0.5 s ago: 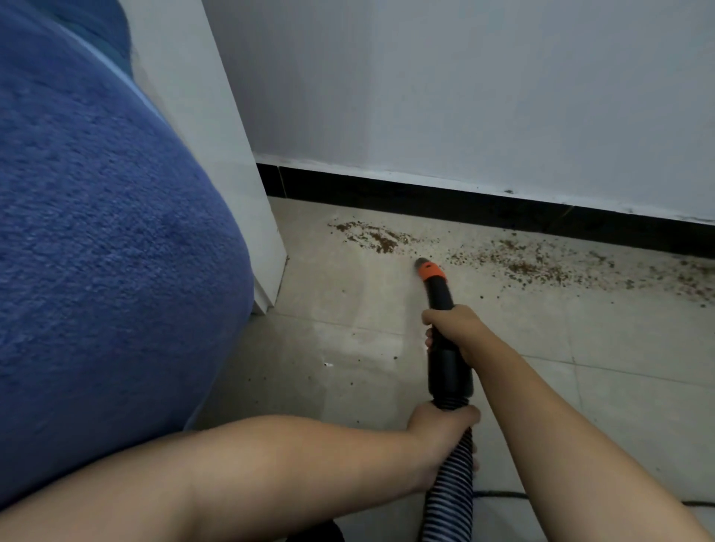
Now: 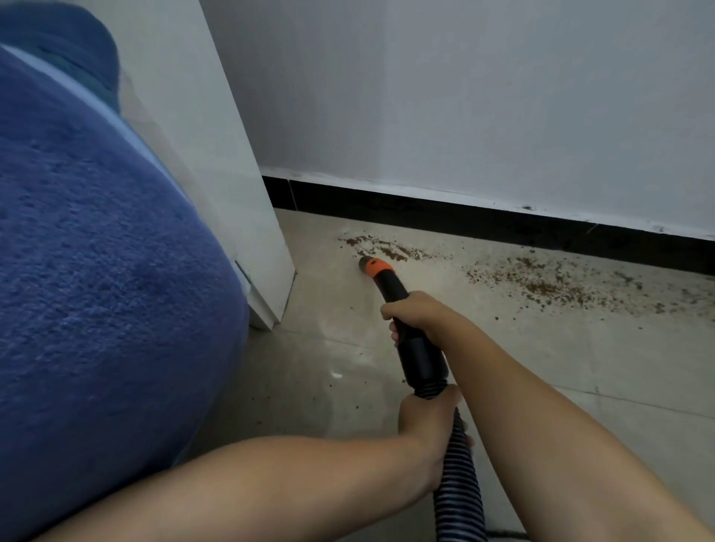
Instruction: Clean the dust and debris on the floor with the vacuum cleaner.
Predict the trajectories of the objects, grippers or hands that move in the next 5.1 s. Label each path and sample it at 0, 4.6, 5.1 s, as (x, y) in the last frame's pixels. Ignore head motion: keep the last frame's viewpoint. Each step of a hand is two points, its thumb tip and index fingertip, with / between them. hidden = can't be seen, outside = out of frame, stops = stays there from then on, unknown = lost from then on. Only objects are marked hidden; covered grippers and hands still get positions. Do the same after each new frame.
black vacuum hose with orange-tipped nozzle: (421, 360) (628, 492) (630, 471)
left hand: (463, 396)/(460, 402) outside outside
right hand: (384, 319)/(388, 313) (582, 418)/(588, 413) (581, 393)/(584, 388)

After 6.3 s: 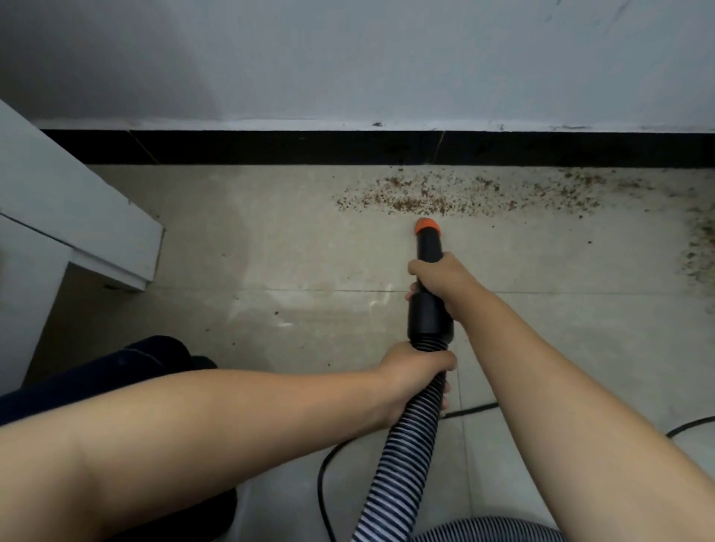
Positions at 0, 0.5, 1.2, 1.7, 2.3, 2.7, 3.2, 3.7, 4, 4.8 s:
black vacuum hose with orange-tipped nozzle: (430, 320) (449, 313) (461, 291) (421, 291) (400, 284) (460, 273) (397, 274) (394, 268) (448, 266) (435, 263)
left hand: (455, 369)/(446, 371) (476, 358)/(466, 361) (485, 341)/(470, 345) (451, 335)/(442, 338) (430, 328)/(420, 332) (483, 318)/(470, 322) (424, 312)/(415, 317) (419, 295)/(410, 304) (468, 307)/(457, 308) (451, 301)/(442, 301)
right hand: (407, 271)/(417, 264) (422, 263)/(430, 259) (437, 250)/(446, 250) (391, 248)/(400, 245) (370, 244)/(379, 240) (438, 234)/(449, 234) (370, 233)/(378, 229) (364, 229)/(373, 225) (428, 225)/(440, 224) (420, 220)/(431, 218)

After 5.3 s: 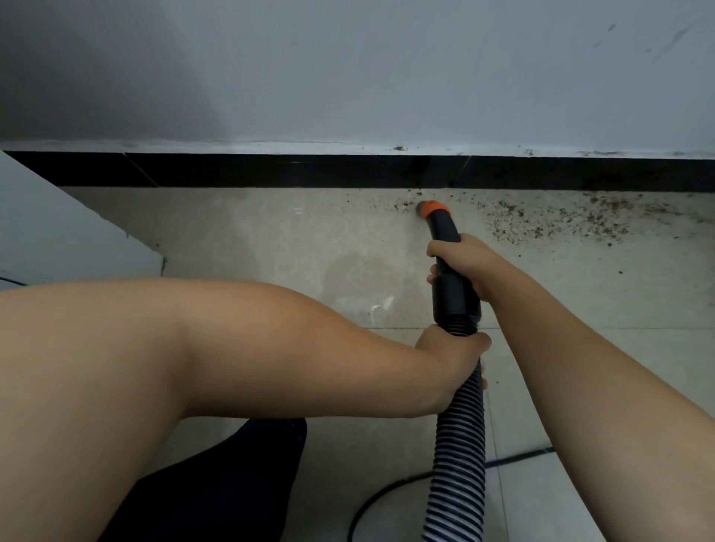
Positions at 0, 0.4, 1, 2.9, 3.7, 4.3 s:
black vacuum hose with orange-tipped nozzle: (456, 301) (417, 298) (446, 289) (578, 360) (672, 360) (665, 379)
right hand: (425, 254)/(434, 248) (380, 253)/(387, 246) (419, 243)/(427, 237) (543, 300)/(547, 296) (644, 303)/(649, 305) (639, 323)/(644, 326)

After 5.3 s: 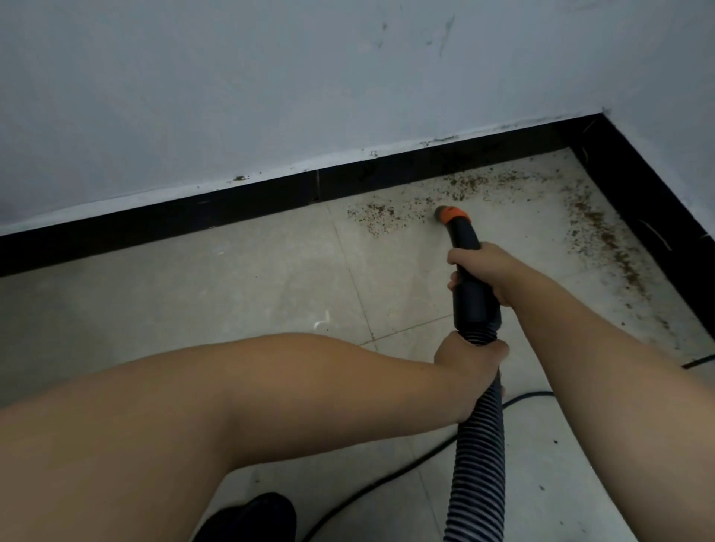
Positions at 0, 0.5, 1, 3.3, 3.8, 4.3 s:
black vacuum hose with orange-tipped nozzle: (476, 308) (439, 324) (475, 295) (464, 294) (468, 288) (553, 283)
right hand: (445, 261)/(453, 259) (396, 279)/(402, 275) (442, 250)/(448, 246) (435, 245)/(444, 240) (438, 249)/(448, 249) (508, 247)/(512, 247)

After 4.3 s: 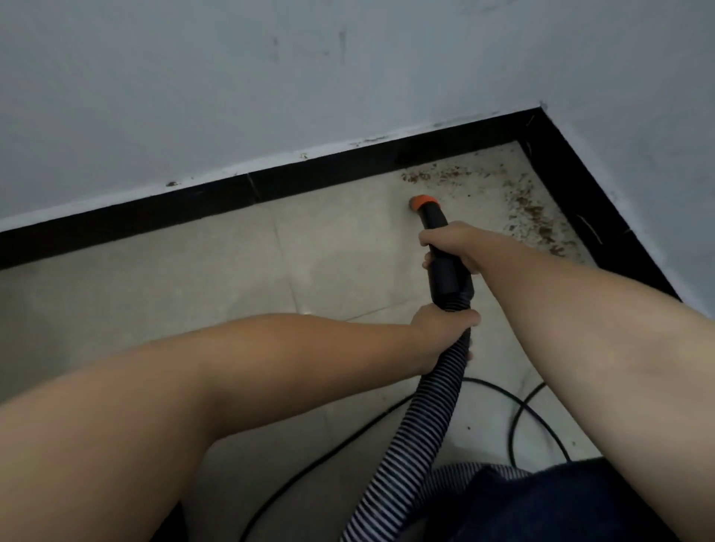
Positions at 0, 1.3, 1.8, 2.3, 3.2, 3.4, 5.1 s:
black vacuum hose with orange-tipped nozzle: (450, 282) (559, 228) (552, 228) (499, 250) (471, 245) (494, 239) (449, 250)
right hand: (418, 246)/(428, 245) (532, 194)/(538, 195) (523, 195)/(529, 196) (466, 215)/(470, 214) (444, 208)/(446, 206) (468, 199)/(473, 198) (434, 210)/(446, 213)

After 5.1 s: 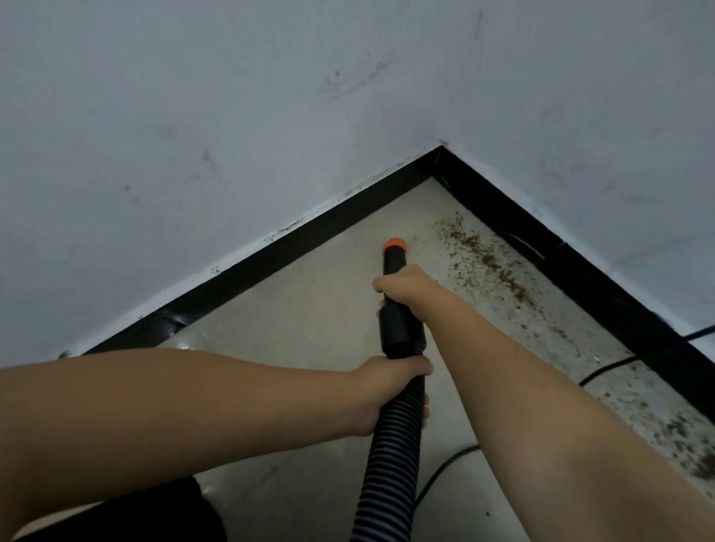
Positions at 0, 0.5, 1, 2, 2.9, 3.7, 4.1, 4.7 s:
black vacuum hose with orange-tipped nozzle: (401, 332) (377, 386) (426, 436) (398, 375) (399, 357) (419, 369) (469, 443) (458, 482)
right hand: (372, 288)/(385, 283) (364, 320)/(376, 314) (422, 366)/(432, 369) (400, 319)/(412, 318) (401, 305)/(412, 304) (421, 315)/(431, 315) (470, 376)/(478, 381) (445, 402)/(452, 402)

